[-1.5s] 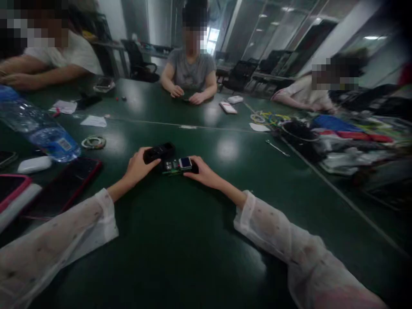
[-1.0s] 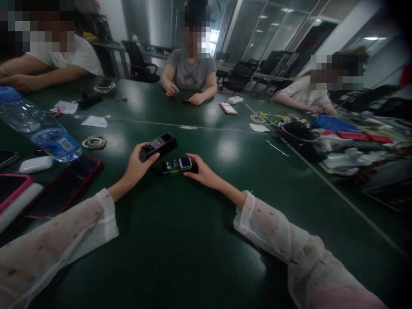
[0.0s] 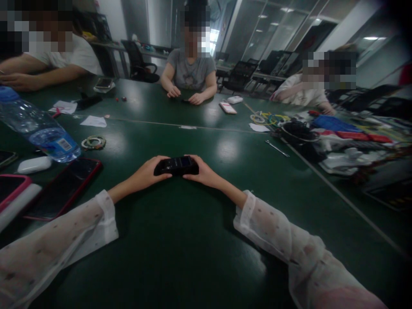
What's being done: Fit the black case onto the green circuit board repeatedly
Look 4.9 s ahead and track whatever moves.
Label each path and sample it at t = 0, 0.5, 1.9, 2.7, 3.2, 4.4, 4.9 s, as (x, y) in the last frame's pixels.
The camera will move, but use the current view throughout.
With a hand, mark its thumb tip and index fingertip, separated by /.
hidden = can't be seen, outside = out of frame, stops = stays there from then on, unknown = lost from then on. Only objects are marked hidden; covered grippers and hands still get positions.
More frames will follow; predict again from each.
right hand: (184, 177)/(185, 156) (186, 170)/(185, 159) stops

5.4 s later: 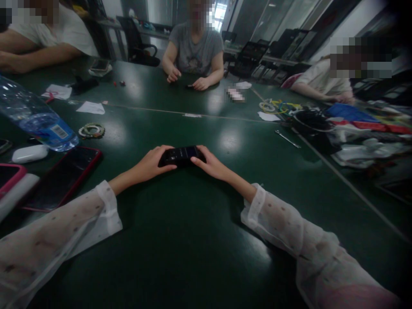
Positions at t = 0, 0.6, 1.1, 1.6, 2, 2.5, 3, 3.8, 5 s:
black plastic case: (179, 156) (179, 157) (180, 156) (179, 157) (179, 157) (162, 133) (165, 144) (165, 145) (180, 153)
left hand: (176, 167)/(175, 151) (175, 166)/(174, 150) (176, 167)/(175, 150) (176, 167)/(175, 150) (176, 168)/(176, 150) (161, 146)/(152, 132) (164, 151)/(158, 140) (164, 152)/(158, 140) (175, 164)/(173, 144)
right hand: (192, 159)/(190, 150) (177, 203)/(166, 180) (207, 200)/(183, 190) (201, 150)/(199, 142) stops

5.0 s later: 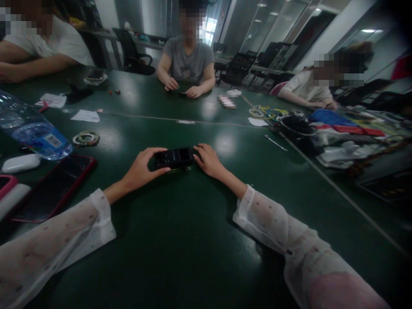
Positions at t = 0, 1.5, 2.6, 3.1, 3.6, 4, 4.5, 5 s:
black plastic case: (173, 159) (173, 164) (174, 165) (173, 165) (174, 164) (174, 165) (174, 165) (159, 143)
left hand: (168, 170)/(166, 151) (171, 175)/(171, 158) (171, 175)/(171, 157) (171, 175)/(171, 157) (171, 175)/(171, 157) (171, 176)/(172, 158) (171, 176)/(171, 158) (158, 156)/(148, 139)

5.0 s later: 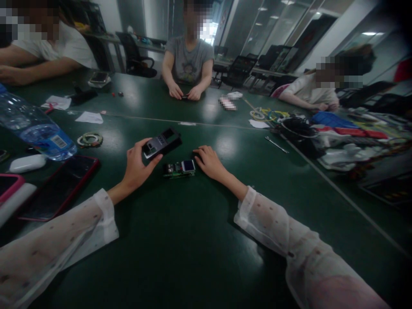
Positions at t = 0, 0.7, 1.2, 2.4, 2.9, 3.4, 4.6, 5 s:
black plastic case: (162, 144) (163, 146) (162, 153) (162, 154) (162, 154) (162, 154) (161, 147) (176, 162)
left hand: (160, 157)/(151, 140) (161, 157)/(155, 142) (161, 160)/(156, 148) (180, 193)/(189, 180) unknown

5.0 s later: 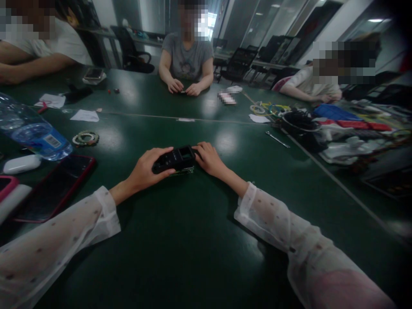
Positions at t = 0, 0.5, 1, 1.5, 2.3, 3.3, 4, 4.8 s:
black plastic case: (174, 160) (176, 162) (174, 159) (177, 161) (177, 164) (173, 155) (173, 155) (152, 140)
left hand: (173, 172)/(173, 149) (174, 174)/(176, 153) (173, 170)/(175, 149) (174, 172)/(176, 150) (176, 174)/(179, 154) (171, 165)/(167, 145) (171, 164)/(166, 149) (153, 148)/(144, 139)

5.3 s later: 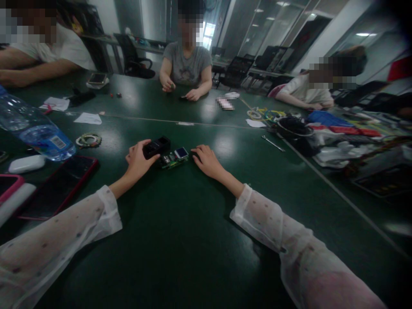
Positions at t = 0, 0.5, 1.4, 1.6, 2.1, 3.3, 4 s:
black plastic case: (156, 148) (154, 143) (168, 151) (168, 151) (169, 152) (175, 159) (175, 159)
left hand: (157, 156)/(151, 142) (154, 149)/(151, 136) (166, 159)/(165, 143) (166, 158)/(166, 143) (166, 158)/(168, 145) (171, 169)/(176, 151) (171, 169)/(177, 152)

